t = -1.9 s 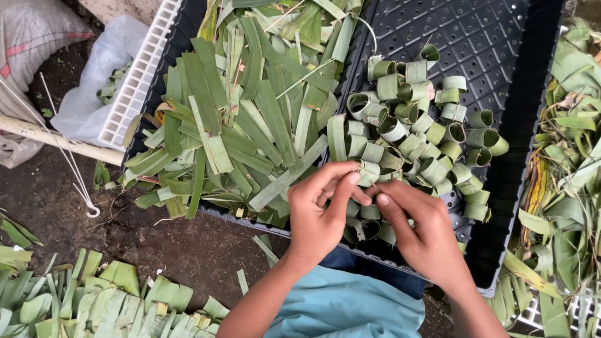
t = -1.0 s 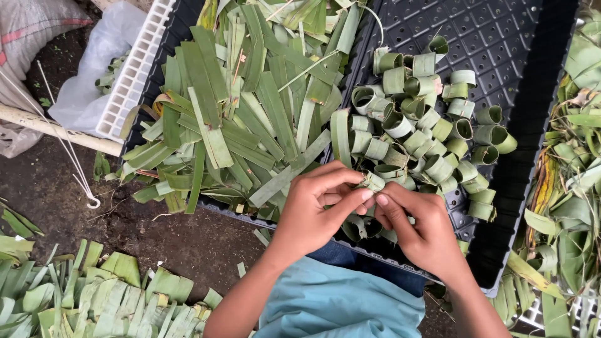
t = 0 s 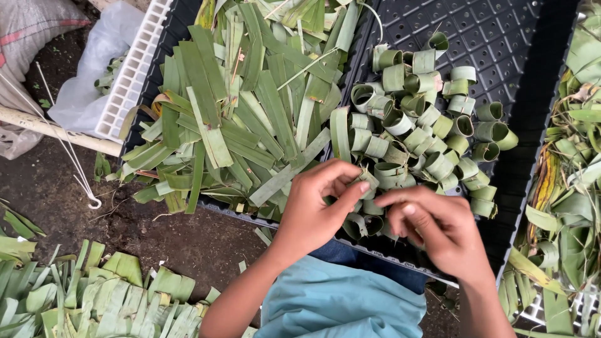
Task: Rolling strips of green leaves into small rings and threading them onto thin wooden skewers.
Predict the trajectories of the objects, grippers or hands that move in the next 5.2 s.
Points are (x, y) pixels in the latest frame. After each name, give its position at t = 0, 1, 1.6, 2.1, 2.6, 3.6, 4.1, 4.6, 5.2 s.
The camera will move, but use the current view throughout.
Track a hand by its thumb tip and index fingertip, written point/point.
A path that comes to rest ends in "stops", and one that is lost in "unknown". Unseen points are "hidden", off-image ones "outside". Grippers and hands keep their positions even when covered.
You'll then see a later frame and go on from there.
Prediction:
green leaf strip: hidden hidden hidden (248, 140) (263, 125) (267, 105) (342, 169) (373, 200) (371, 187)
left hand: (368, 185)/(366, 184) (330, 178)/(329, 190) (221, 166)/(221, 156) (217, 165)/(222, 156) (231, 170)/(236, 149) (239, 131)/(223, 125) (336, 185)/(333, 189) (364, 187)/(376, 194) (369, 188)/(373, 174)
right hand: (404, 204)/(379, 202) (347, 182)/(340, 178) (268, 144)/(259, 147) (256, 143)/(253, 129) (277, 144)/(284, 127) (303, 127)/(308, 145) (358, 156)/(364, 123) (389, 181)/(386, 185) (380, 187)/(386, 174)

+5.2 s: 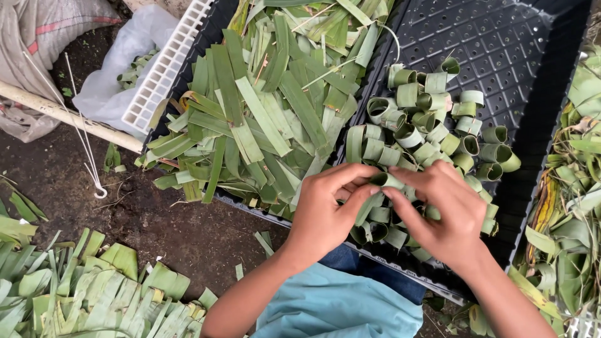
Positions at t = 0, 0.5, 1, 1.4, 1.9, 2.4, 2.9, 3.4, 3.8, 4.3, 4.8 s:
green leaf strip: (379, 190) (374, 188) (386, 185) (400, 182) (382, 167) (382, 169) (384, 169) (386, 178) (386, 171) (380, 179) (376, 182)
left hand: (377, 190)/(382, 177) (370, 180)/(379, 161) (375, 183)/(387, 169) (394, 198)/(393, 179) (376, 176)/(375, 175) (379, 177)/(377, 173) (384, 182)/(385, 178) (379, 190)/(387, 192) (377, 179)/(384, 172) (375, 181)/(378, 177) (369, 183)/(375, 178)
right hand: (388, 190)/(394, 178) (368, 209)/(374, 194) (378, 199)/(389, 196) (395, 190)/(406, 202) (415, 188)/(399, 186) (400, 189)/(399, 188) (398, 184)/(395, 192) (411, 189)/(397, 200) (394, 189)/(387, 197) (391, 189)/(388, 202) (384, 186)/(380, 198)

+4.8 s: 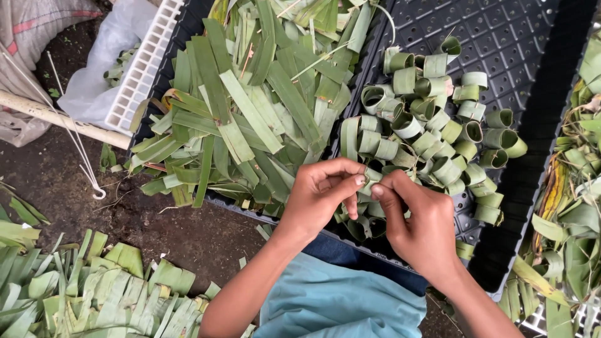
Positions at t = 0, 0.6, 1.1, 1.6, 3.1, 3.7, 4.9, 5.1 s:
green leaf strip: (371, 180) (382, 182) (388, 188) (401, 186) hidden hidden hidden hidden
thin pale wooden skewer: (319, 61) (319, 61) (319, 61) (319, 61) (319, 61) (306, 6) (290, 59) (290, 59)
left hand: (363, 182)/(370, 176) (377, 191)/(382, 185) (383, 192)/(392, 193) (393, 193)/(401, 188) (217, 79)/(231, 80) (233, 40)/(250, 36) (193, 49)/(217, 41) (191, 50)/(215, 40)
right hand: (379, 184)/(376, 197) (394, 188)/(385, 198) (391, 192)/(390, 208) (413, 196)/(402, 200) (299, 4)/(298, 15) outside/(283, 10) outside outside

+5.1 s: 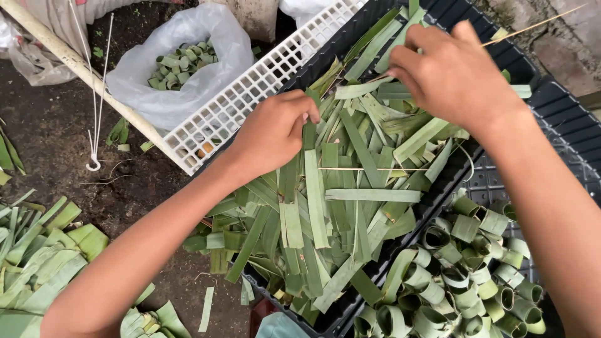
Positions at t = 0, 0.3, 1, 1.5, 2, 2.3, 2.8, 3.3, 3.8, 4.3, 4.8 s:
green leaf strip: hidden hidden hidden hidden hidden hidden (405, 239) outside outside outside outside
long brown wooden skewer: (498, 40) (542, 51) (541, 279) (514, 330) (504, 285) (487, 289) outside outside outside outside outside
left hand: (291, 125)/(318, 126) (331, 106)/(333, 54) (393, 265)/(399, 283) (356, 283)/(367, 293) (317, 162)/(316, 164) (328, 184)/(329, 181) (407, 268)/(411, 255) outside outside outside outside
right hand: (393, 71)/(400, 66) (533, 35)/(545, 52) (539, 246)/(539, 246) (447, 304)/(402, 306) (396, 243)/(399, 255) (368, 244)/(375, 256) (426, 283)/(414, 296) outside outside outside outside

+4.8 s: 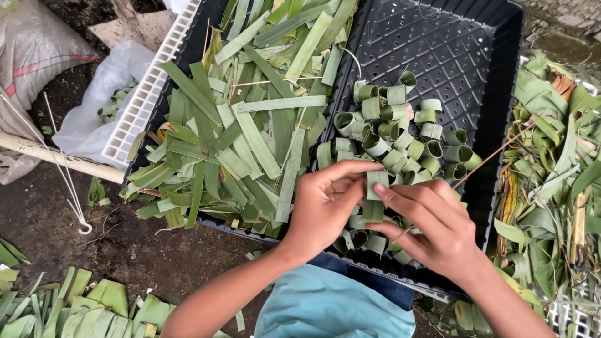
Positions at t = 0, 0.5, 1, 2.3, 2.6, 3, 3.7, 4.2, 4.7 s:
green leaf strip: (376, 191) (391, 186) (398, 187) (374, 174) (375, 181) (372, 194) (373, 189) (365, 193) (357, 181)
long brown wooden skewer: (465, 178) (477, 181) (478, 180) (479, 242) (487, 224) (471, 244) (471, 229) (468, 215) (482, 234)
left hand: (365, 184)/(383, 169) (373, 181)/(393, 171) (388, 205)/(389, 193) (371, 187)/(373, 186) (366, 183)/(373, 182) (366, 190)/(372, 191) (368, 198)/(367, 204) (359, 200)/(360, 195) (357, 190)/(360, 187)
right hand: (369, 228)/(380, 193) (389, 206)/(396, 197) (399, 207)/(403, 202) (398, 188)/(391, 213) (396, 193)/(389, 197) (390, 202)/(386, 211) (389, 196)/(384, 206) (371, 204)/(373, 210) (395, 193)/(386, 198)

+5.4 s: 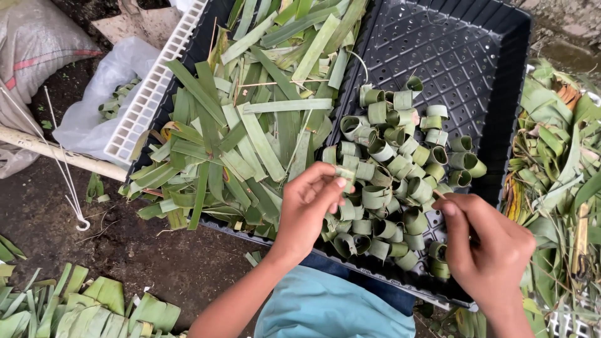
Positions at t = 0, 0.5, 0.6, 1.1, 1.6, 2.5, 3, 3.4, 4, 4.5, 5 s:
green leaf strip: (344, 177) (364, 179) (369, 182) hidden hidden hidden hidden hidden hidden hidden hidden
wide green leaf strip: hidden hidden hidden hidden hidden (274, 137) (403, 173) (408, 223) (397, 212) (382, 213) (375, 202)
long brown wooden skewer: (502, 246) (484, 243) (482, 240) (439, 213) (392, 178) (387, 188) (462, 203) (537, 217) (491, 216) (477, 215) (457, 220)
left hand: (344, 185)/(348, 183) (362, 187)/(359, 172) (367, 193)/(366, 178) (298, 180)/(303, 180) (248, 200)/(252, 176) (284, 167)/(287, 179) (388, 205)/(396, 210) (410, 224)/(418, 221) (396, 220)/(399, 216) (379, 201)/(389, 190) (368, 200)/(383, 186)
right hand: (452, 201)/(438, 208) (416, 208)/(413, 209) (409, 208)/(406, 207) (375, 196)/(375, 198) (277, 173)/(281, 161) (305, 186)/(307, 184) (480, 175)/(488, 156) (456, 196)/(443, 212) (408, 205)/(402, 205) (392, 207)/(402, 195) (368, 228)/(375, 207)

